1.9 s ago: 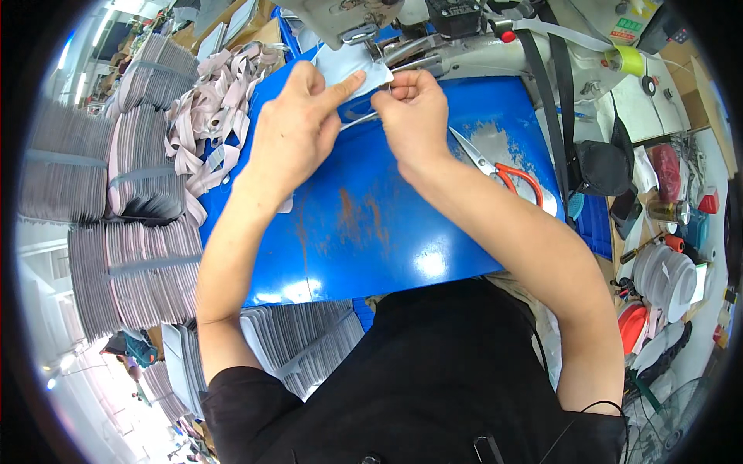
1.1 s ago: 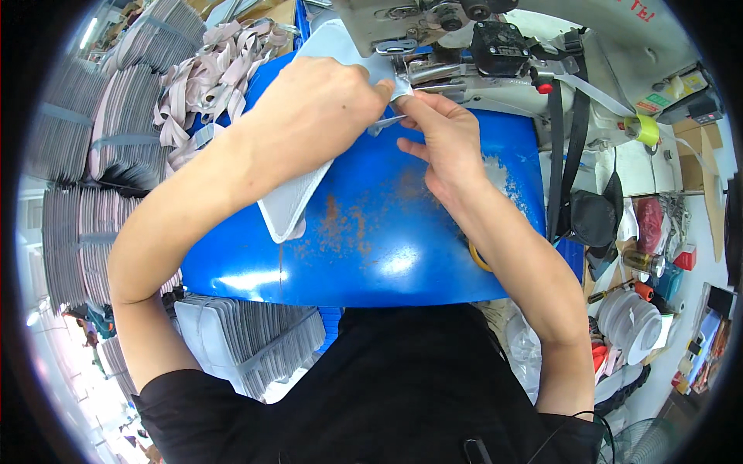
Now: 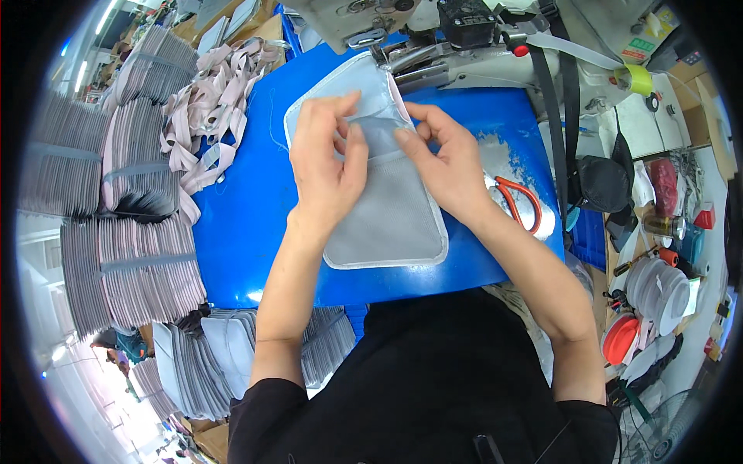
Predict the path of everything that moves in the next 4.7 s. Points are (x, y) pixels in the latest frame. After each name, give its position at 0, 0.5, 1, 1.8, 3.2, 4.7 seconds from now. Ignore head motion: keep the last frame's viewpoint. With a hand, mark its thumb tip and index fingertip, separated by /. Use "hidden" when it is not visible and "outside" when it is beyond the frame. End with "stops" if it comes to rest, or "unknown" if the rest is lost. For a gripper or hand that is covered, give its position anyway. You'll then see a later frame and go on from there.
gray mesh pouch with pink lining: (374, 172) (374, 175) (367, 164) (341, 154) (322, 96) (240, 196)
scissors with red and yellow handles: (502, 195) (502, 195) (502, 195) (502, 195) (502, 195) (444, 151)
left hand: (358, 128)/(364, 93) (381, 138)/(398, 100) (343, 118)/(341, 83) (276, 169)/(270, 138) (252, 89)/(247, 76) (211, 230)/(203, 219)
right hand: (400, 134)/(400, 113) (410, 127)/(392, 118) (397, 96)/(381, 92) (517, 54)/(489, 73) unknown

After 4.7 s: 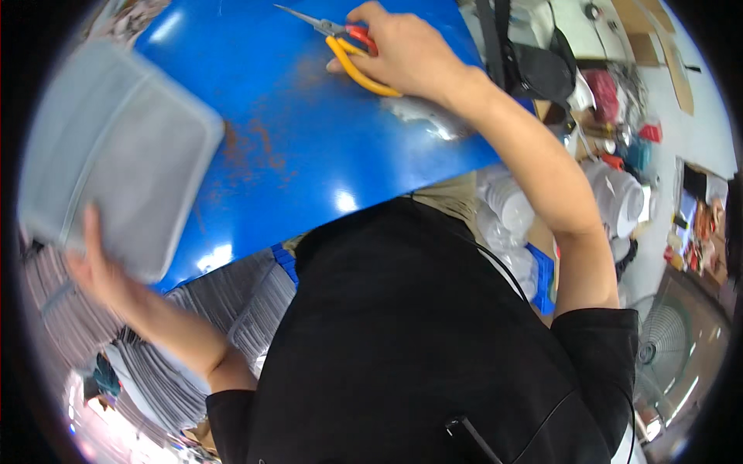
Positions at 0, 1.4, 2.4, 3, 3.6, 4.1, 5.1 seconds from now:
gray mesh pouch with pink lining: (122, 157) (279, 158) (229, 141) (218, 112) (201, 140) (198, 153) hidden
light blue-gray fabric panel: hidden (129, 389) (291, 251) (276, 179) (245, 212) (241, 224) (212, 80)
scissors with red and yellow handles: (348, 41) (405, 33) stops
left hand: (100, 209)/(94, 200) (135, 375)/(126, 375) (185, 202)/(190, 206) (191, 139)/(188, 141) (170, 183)/(157, 186) (163, 187)/(150, 196) outside
right hand: (350, 58)/(366, 36) (261, 69)/(279, 57) (301, 169)/(298, 169) (275, 100)/(283, 92) (294, 118)/(307, 101) (290, 126)/(328, 100) (281, 7)/(280, 26)

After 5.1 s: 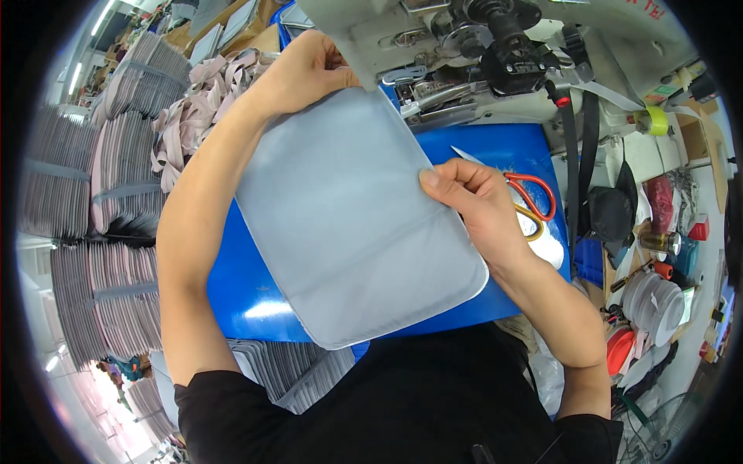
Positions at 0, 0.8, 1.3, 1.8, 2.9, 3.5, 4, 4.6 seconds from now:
gray mesh pouch with pink lining: hidden hidden (390, 190) hidden (372, 163) (330, 168) (347, 188) (364, 204)
light blue-gray fabric panel: (354, 215) (371, 178) (349, 143) (341, 131) (326, 120) (315, 116) (332, 112) (290, 116)
left hand: (365, 74)/(368, 63) (397, 198)/(387, 153) (383, 175)/(387, 148) (406, 168)/(419, 163) (357, 162)/(354, 158) (425, 210)/(415, 190) (305, 140)/(374, 101) (329, 158)/(377, 121)
right hand: (424, 175)/(420, 188) (432, 154)/(421, 156) (412, 158)/(417, 159) (412, 154)/(408, 150) (399, 113)/(404, 121) (401, 143)/(400, 138) (408, 150)/(398, 134) (405, 138)/(399, 124)

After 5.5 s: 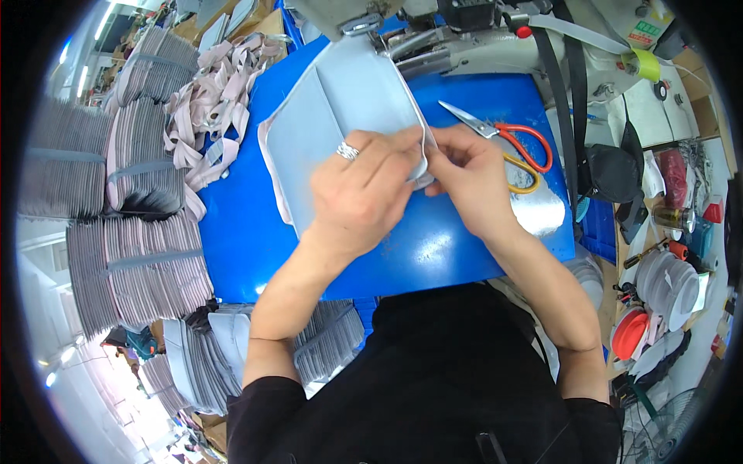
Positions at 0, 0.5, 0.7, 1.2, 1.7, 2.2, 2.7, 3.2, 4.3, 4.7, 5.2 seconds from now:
gray mesh pouch with pink lining: (279, 174) (310, 145) (323, 133) (357, 107) (322, 158) (349, 183) hidden hidden (336, 133) (330, 133) (330, 123)
light blue-gray fabric panel: (339, 133) (319, 98) (321, 99) (306, 118) (305, 89) (305, 120) (366, 162) (352, 159) (310, 78) (303, 73) (284, 71)
left hand: (401, 171)/(408, 155) (381, 110)/(393, 96) (388, 145)/(399, 122) (386, 155)/(413, 124) (303, 99)/(361, 72) (345, 109)/(370, 71) (426, 159)/(417, 115) (430, 222)/(443, 208) (297, 118)/(349, 72) (295, 104)/(363, 76) (306, 94)/(348, 68)
right hand: (422, 153)/(413, 138) (393, 86)/(387, 83) (382, 74)/(385, 75) (389, 103)/(387, 84) (392, 102)/(386, 86) (390, 84)/(386, 77) (436, 181)/(425, 151) (443, 188)/(427, 174) (377, 85)/(377, 88) (391, 93)/(387, 87) (389, 82)/(389, 80)

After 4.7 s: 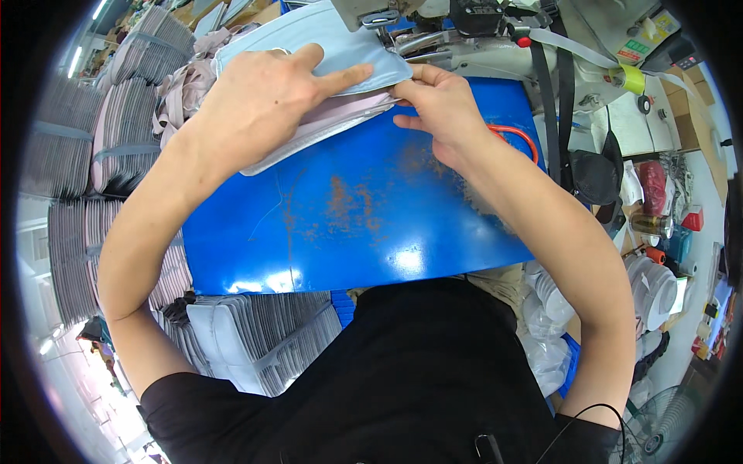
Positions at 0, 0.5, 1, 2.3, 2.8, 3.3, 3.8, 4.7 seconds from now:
gray mesh pouch with pink lining: (331, 118) (332, 109) hidden (411, 137) (388, 139) (409, 140) (389, 129) (354, 112)
light blue-gray fabric panel: (311, 58) (292, 55) (270, 103) (356, 132) (338, 104) (323, 126) (314, 103) (298, 87)
left hand: (301, 87)/(371, 66) (314, 78)/(356, 57) (367, 108)/(375, 74) (393, 122)/(385, 70) (359, 143)/(355, 133) (384, 157)/(395, 145) (393, 129)/(405, 114) (340, 98)/(382, 71)
right hand: (393, 86)/(387, 80) (391, 75)/(389, 74) (395, 70)/(392, 71) (419, 140)/(406, 119) (398, 85)/(395, 70) (416, 150)/(419, 127) (410, 119)/(398, 105) (385, 93)/(389, 76)

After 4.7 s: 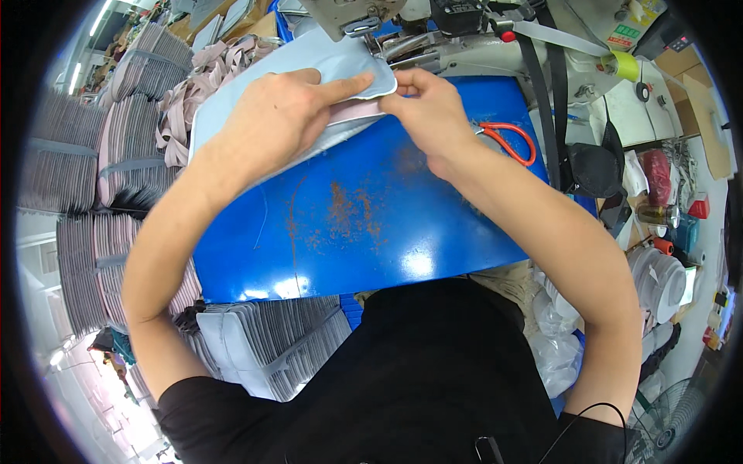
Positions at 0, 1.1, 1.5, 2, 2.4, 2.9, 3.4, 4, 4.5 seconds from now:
gray mesh pouch with pink lining: (346, 119) hidden hidden hidden hidden hidden hidden hidden (332, 166)
light blue-gray fabric panel: (290, 99) (269, 134) (342, 165) (358, 165) (334, 147) (331, 149) (336, 149) (321, 126) (303, 91)
left hand: (331, 107)/(370, 78) (350, 96)/(351, 91) (393, 98)/(392, 78) (282, 176)/(279, 161) (253, 159)/(256, 142) (244, 151)/(248, 134) (265, 182)/(265, 156) (263, 164)/(249, 142) (247, 117)/(240, 100)
right hand: (375, 99)/(379, 82) (377, 76)/(377, 78) (396, 81)/(393, 78) (400, 118)/(390, 108) (398, 80)/(380, 82) (523, 37)/(497, 51) (421, 129)/(425, 123) (413, 117)/(392, 101) unknown

